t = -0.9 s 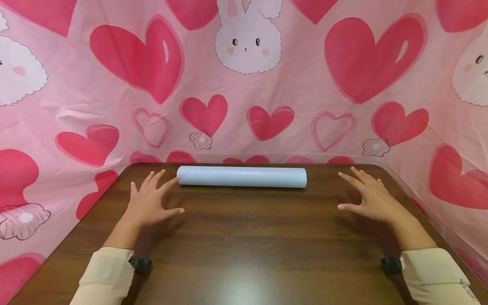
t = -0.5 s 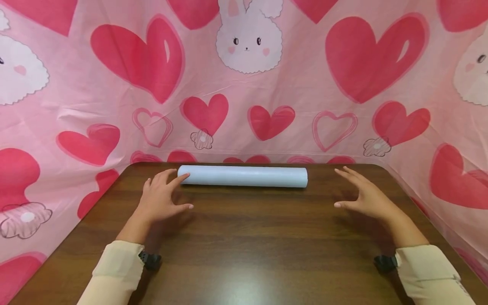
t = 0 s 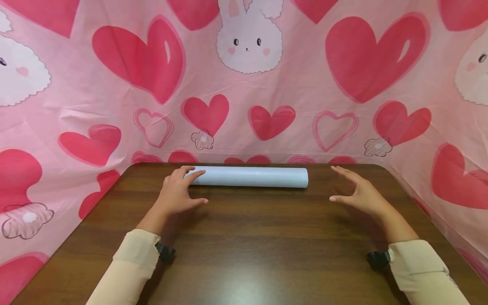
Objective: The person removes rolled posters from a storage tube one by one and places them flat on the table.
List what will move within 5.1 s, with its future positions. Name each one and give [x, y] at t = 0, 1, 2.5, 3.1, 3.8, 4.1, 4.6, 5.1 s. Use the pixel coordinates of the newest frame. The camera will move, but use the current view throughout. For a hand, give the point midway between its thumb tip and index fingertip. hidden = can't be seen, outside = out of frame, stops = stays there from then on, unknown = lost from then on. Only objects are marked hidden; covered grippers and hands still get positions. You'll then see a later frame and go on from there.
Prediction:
light blue storage tube: [243, 176] [243, 176] [242, 179] [238, 179] [236, 182] stops
left hand: [205, 187] [231, 175] [250, 179] [244, 181] [239, 183] [236, 184] [230, 182] [232, 184]
right hand: [333, 184] [323, 178] [322, 176] [321, 173] [308, 179] [301, 181] [296, 178] [300, 178]

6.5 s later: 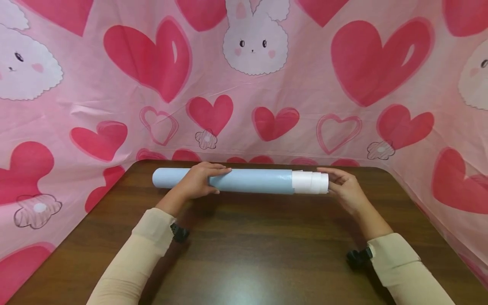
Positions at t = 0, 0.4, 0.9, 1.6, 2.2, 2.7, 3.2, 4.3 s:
light blue storage tube: [223, 180] [223, 180] [219, 181] [213, 181] [210, 180] [213, 181] [214, 183] [206, 185]
left hand: [225, 182] [224, 182] [221, 183] [217, 183] [216, 184] [219, 184] [220, 186] [213, 187]
right hand: [321, 177] [323, 180] [332, 180] [339, 181] [337, 172] [308, 185] [311, 188] [329, 190]

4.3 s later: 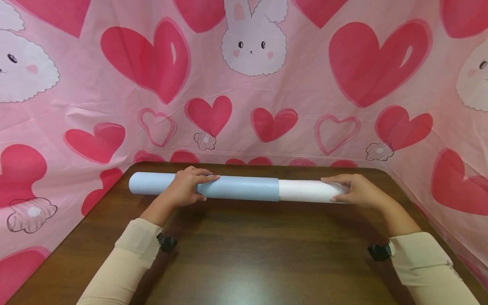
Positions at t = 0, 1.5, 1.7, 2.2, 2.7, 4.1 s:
light blue storage tube: [204, 186] [206, 186] [203, 187] [197, 189] [190, 190] [165, 188]
white-backed racing driver poster: [305, 191] [306, 191] [307, 190] [311, 193] [315, 195] [329, 195]
left hand: [212, 189] [213, 189] [211, 189] [204, 191] [197, 193] [175, 189]
right hand: [328, 192] [325, 192] [329, 192] [338, 194] [346, 196] [372, 202]

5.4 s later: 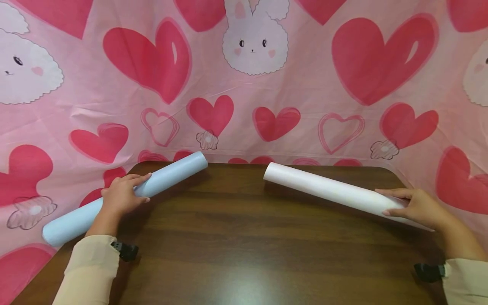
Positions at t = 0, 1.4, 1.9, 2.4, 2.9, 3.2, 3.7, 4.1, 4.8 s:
light blue storage tube: [133, 195] [108, 203] stops
white-backed racing driver poster: [342, 194] [340, 197] [339, 198] [338, 197] [336, 198] [336, 198] [329, 195] [320, 190] [297, 182]
left hand: [146, 187] [122, 192] [119, 191] [120, 189] [123, 186] [124, 185] [144, 178] [170, 178] [215, 185]
right hand: [384, 204] [379, 206] [378, 207] [377, 207] [376, 207] [376, 208] [370, 206] [362, 203] [343, 196]

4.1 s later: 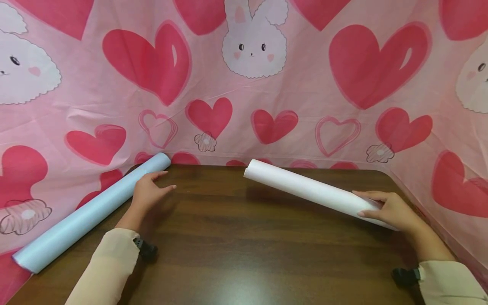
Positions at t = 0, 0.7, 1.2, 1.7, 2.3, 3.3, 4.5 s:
white-backed racing driver poster: [318, 192] [296, 185] [275, 178] [260, 175] [251, 174] [246, 168] [266, 194]
left hand: [168, 180] [213, 187] [242, 188] [254, 180] [244, 168] [244, 164] [255, 175]
right hand: [359, 205] [341, 198] [323, 194] [307, 194] [290, 198] [279, 200] [283, 186]

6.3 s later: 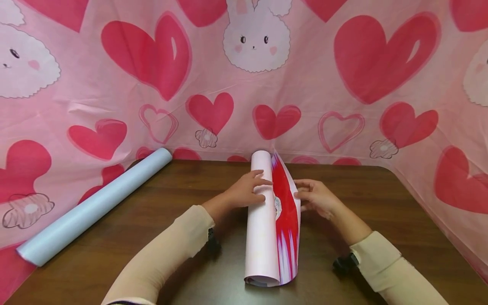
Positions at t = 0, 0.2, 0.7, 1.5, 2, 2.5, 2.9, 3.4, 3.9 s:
white-backed racing driver poster: [268, 209] [269, 209] [273, 211] [278, 213] [279, 210] [278, 212] [273, 212] [272, 212] hidden
left hand: [268, 193] [271, 202] [267, 205] [254, 214] [248, 213] [238, 209] [227, 207] [220, 211] unknown
right hand: [295, 189] [296, 189] [303, 190] [321, 191] [332, 192] [335, 190] [336, 187] [340, 195] unknown

